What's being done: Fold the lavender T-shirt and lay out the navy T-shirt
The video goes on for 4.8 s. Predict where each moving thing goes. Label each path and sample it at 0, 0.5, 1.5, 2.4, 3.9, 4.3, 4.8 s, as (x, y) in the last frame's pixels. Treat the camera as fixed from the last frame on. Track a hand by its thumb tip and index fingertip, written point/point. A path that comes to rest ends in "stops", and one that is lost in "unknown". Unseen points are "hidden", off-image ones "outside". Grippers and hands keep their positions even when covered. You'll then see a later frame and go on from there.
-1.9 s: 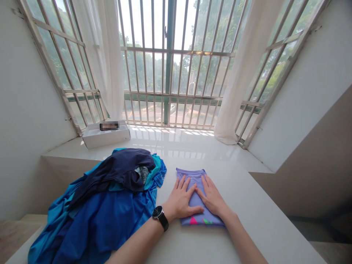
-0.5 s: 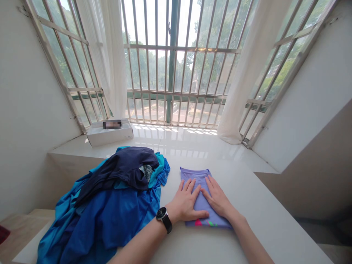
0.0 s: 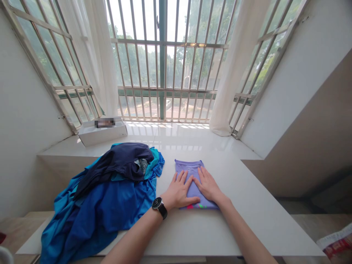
left hand: (200, 200)/(193, 176) (197, 184)/(193, 173) (193, 178)/(186, 166) (187, 171)/(180, 162) stops

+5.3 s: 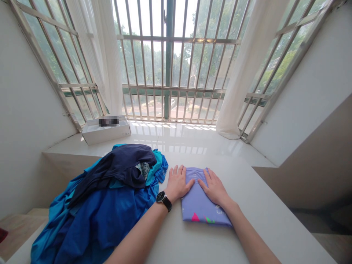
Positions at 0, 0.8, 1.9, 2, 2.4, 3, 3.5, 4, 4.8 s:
lavender T-shirt: (201, 196) (201, 196) (227, 183) (226, 183) (236, 173) (240, 173) (240, 173) (244, 175) (244, 175)
left hand: (194, 180)/(186, 168) (186, 170)/(184, 165) (187, 174)/(183, 166) (187, 175)/(183, 166) (189, 177)/(184, 167) (189, 180)/(184, 169) (188, 189)/(185, 178) (128, 177)/(133, 168) (145, 171)/(142, 172)

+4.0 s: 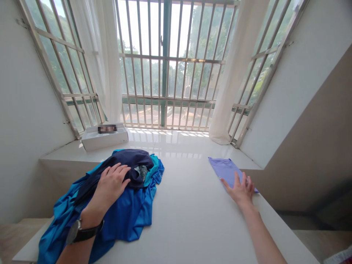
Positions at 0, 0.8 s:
left hand: (129, 177)/(133, 169) (145, 171)/(142, 172)
right hand: (223, 179)/(235, 173) (181, 186)/(181, 177)

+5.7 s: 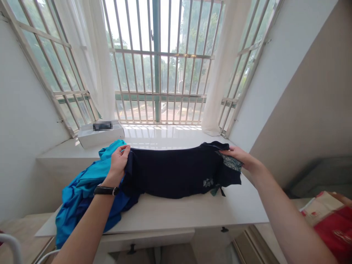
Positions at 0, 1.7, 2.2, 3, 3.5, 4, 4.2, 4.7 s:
navy T-shirt: (179, 172) (194, 175) (180, 191) (182, 190) (186, 182) (185, 180) (184, 179) (182, 176)

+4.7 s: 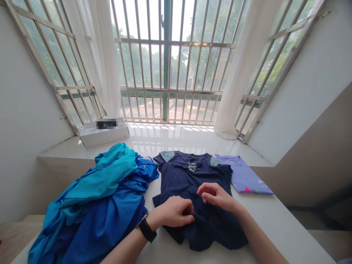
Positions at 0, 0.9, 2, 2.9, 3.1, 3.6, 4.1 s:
navy T-shirt: (196, 198) (196, 188) (196, 187) (195, 188) (195, 188) (195, 185) (195, 184)
left hand: (192, 220)/(193, 217) (188, 188)/(184, 187) (185, 189)/(182, 196) (185, 186)/(180, 192) (184, 185)/(179, 192) (175, 175)/(176, 177) (172, 173)/(171, 171)
right hand: (200, 195)/(199, 196) (188, 202)/(186, 196) (208, 176)/(215, 190) (207, 189)/(200, 175) (210, 197)/(196, 182) (218, 187)/(210, 173) (222, 172)/(223, 167)

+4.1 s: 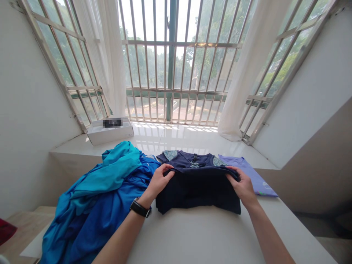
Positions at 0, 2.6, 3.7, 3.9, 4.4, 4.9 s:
navy T-shirt: (197, 183) (209, 256) (203, 220) (203, 221) (206, 206) (206, 207)
left hand: (175, 171)/(174, 169) outside/(148, 260) unknown
right hand: (225, 172)/(225, 168) outside (237, 195)/(238, 201) (233, 191)/(232, 196) (238, 177)/(238, 177) (235, 184)/(240, 186)

